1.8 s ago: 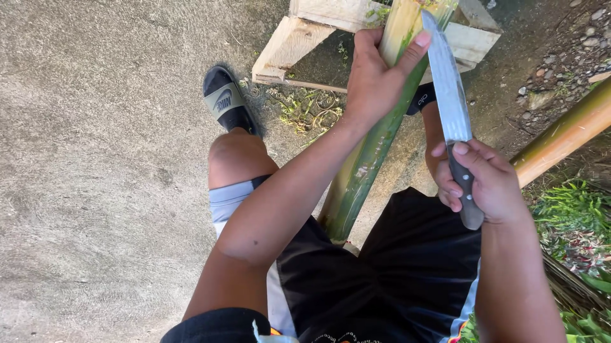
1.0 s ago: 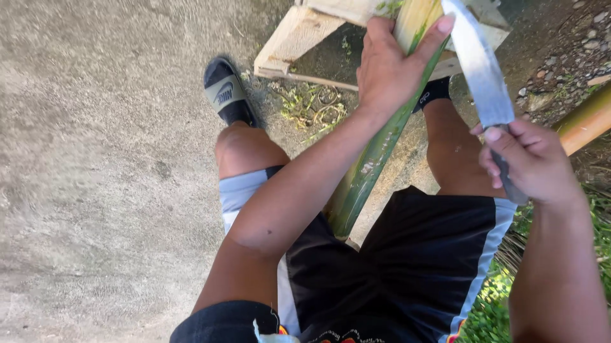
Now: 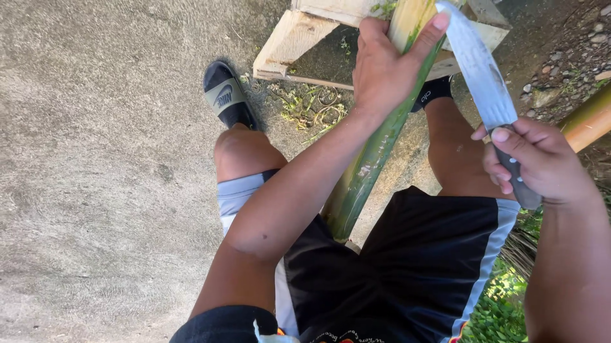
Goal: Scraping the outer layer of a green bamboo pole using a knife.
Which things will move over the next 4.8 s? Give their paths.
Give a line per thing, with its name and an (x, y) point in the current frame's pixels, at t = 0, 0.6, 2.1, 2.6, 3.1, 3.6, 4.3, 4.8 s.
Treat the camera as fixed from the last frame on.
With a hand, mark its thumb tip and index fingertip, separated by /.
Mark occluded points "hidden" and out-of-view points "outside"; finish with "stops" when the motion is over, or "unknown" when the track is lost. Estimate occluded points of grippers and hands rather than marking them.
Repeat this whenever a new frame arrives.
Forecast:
large knife with dark handle: (495, 108) (499, 104) (455, 130) (445, 131) (435, 119) (423, 130) (406, 121) (410, 125)
left hand: (449, 22)/(392, 34) (454, 20)/(391, 35) (435, 19)/(392, 38) (430, 24)/(393, 30) (433, 21)/(391, 39) (428, 19)/(395, 31) stops
right hand: (499, 133)/(476, 137) (503, 131)/(480, 135) (448, 149)/(430, 157) (439, 154)/(420, 159) (426, 144)/(411, 148) (409, 154)/(395, 149) (390, 146)/(374, 141) (390, 148)/(380, 142)

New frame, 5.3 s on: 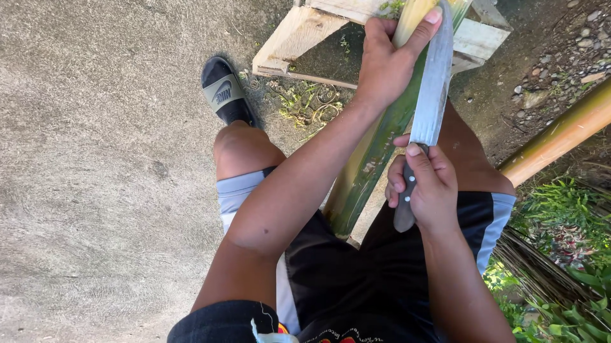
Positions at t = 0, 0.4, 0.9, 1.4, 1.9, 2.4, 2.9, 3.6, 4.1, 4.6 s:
large knife with dark handle: (428, 119) (435, 127) (409, 117) (419, 121) (444, 117) (451, 126) (506, 99) (527, 67) (523, 58) (540, 55)
left hand: (439, 12)/(401, 32) (440, 14)/(401, 29) (436, 11)/(402, 31) (439, 11)/(403, 28) (437, 14)/(399, 27) (443, 15)/(403, 34) (441, 12)/(403, 25) outside (482, 39)/outside (491, 50)/outside
right hand: (414, 147)/(397, 142) (418, 150)/(404, 145) (394, 144)/(376, 138) (399, 147)/(386, 142) (436, 146)/(419, 144) (448, 148)/(423, 150) (462, 140)/(456, 132) (487, 99)/(485, 93) (477, 94)/(479, 86) (494, 84)/(496, 79)

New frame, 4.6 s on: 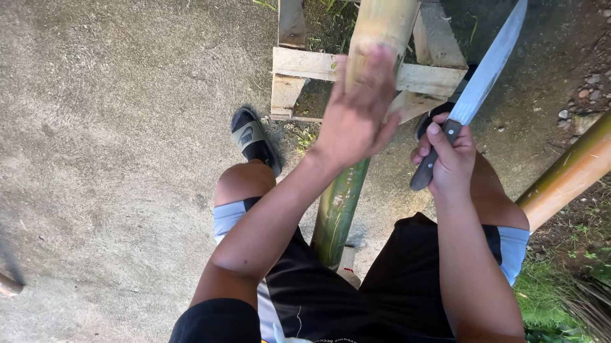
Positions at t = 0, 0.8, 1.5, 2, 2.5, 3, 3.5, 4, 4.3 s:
large knife with dark handle: (470, 100) (458, 102) (438, 118) (445, 111) (413, 162) (396, 172) (394, 170) stops
left hand: (396, 102)/(384, 52) (409, 128)/(387, 140) (394, 101)/(371, 51) (387, 99)/(363, 55) (379, 87)/(368, 69) (394, 83)/(378, 66) (394, 78)/(378, 66) stops
right hand: (433, 126)/(439, 121) (426, 131)/(430, 124) (426, 149)/(413, 142) (430, 142)/(419, 134) (406, 184)/(393, 176) (386, 186)/(374, 179) (382, 183)/(372, 175) stops

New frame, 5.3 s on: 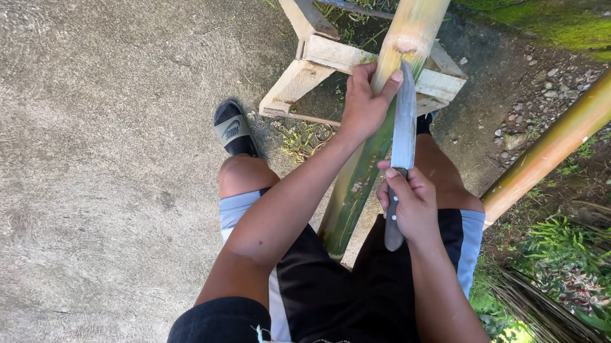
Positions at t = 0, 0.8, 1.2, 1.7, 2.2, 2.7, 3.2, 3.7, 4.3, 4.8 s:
large knife with dark handle: (403, 155) (436, 158) (427, 165) (406, 172) (405, 170) (403, 166) (405, 174) (400, 159) (402, 170) (402, 176)
left hand: (400, 76)/(373, 67) (396, 57)/(387, 46) (351, 29)/(358, 63) (384, 92)/(373, 81) (386, 89)/(377, 81) (389, 86)/(370, 80) (391, 93)/(374, 84) (389, 80)/(374, 80) (391, 87)/(375, 79) (388, 93)/(369, 86)
right hand: (391, 172)/(380, 165) (428, 180)/(414, 171) (417, 183)/(405, 176) (402, 187)/(385, 183) (404, 182)/(385, 182) (399, 179)/(383, 179) (400, 185)/(384, 184) (395, 169)/(378, 169) (397, 180)/(379, 178) (398, 185)/(379, 184)

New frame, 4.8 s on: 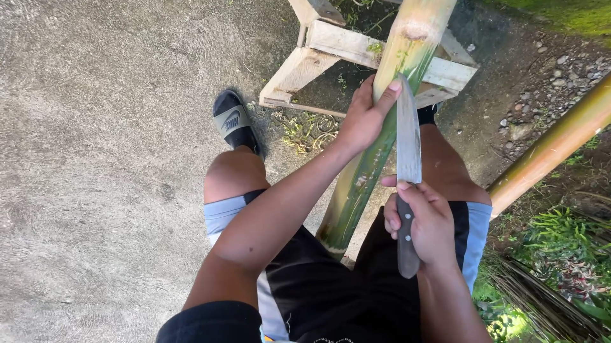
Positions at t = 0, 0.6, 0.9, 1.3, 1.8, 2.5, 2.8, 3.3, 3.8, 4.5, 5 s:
large knife with dark handle: (409, 173) (406, 170) (405, 162) (404, 170) (400, 167) (399, 167) (398, 162) (401, 162) (397, 166) (400, 157) (402, 160)
left hand: (396, 83)/(375, 74) (396, 79)/(378, 73) (396, 72)/(385, 76) (395, 75)/(381, 74) (395, 72)/(385, 76) (396, 74)/(386, 77) (394, 69)/(388, 82) (397, 72)/(384, 71) (395, 71)/(387, 77) (396, 68)/(382, 78) (399, 65)/(383, 80)
right hand: (405, 184)/(384, 181) (399, 181)/(381, 178) (399, 175)/(381, 173) (396, 180)/(379, 177) (391, 178)/(375, 175) (390, 179)/(374, 176) (390, 173)/(372, 170) (393, 173)/(376, 171) (388, 176)/(371, 173) (390, 170)/(373, 166) (394, 170)/(377, 167)

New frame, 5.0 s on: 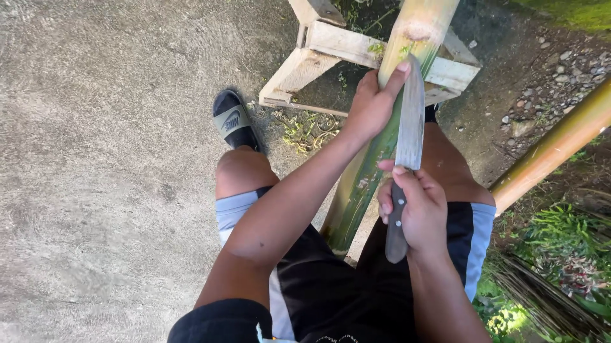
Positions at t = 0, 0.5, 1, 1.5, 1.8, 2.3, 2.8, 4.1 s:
large knife with dark handle: (408, 158) (405, 153) (405, 150) (463, 142) (444, 143) (438, 140) (433, 139) (404, 156)
left hand: (403, 62)/(386, 77) (402, 57)/(384, 78) (402, 55)/(385, 77) (418, 57)/(391, 34) (375, 30)/(369, 39) (404, 52)/(396, 47) (389, 41)/(384, 34) (402, 68)/(387, 50)
right hand: (400, 169)/(382, 166) (395, 165)/(380, 163) (394, 162)/(378, 159) (440, 163)/(434, 155) (425, 157)/(421, 150) (416, 158)/(414, 149) (412, 155)/(409, 148) (400, 168)/(381, 166)

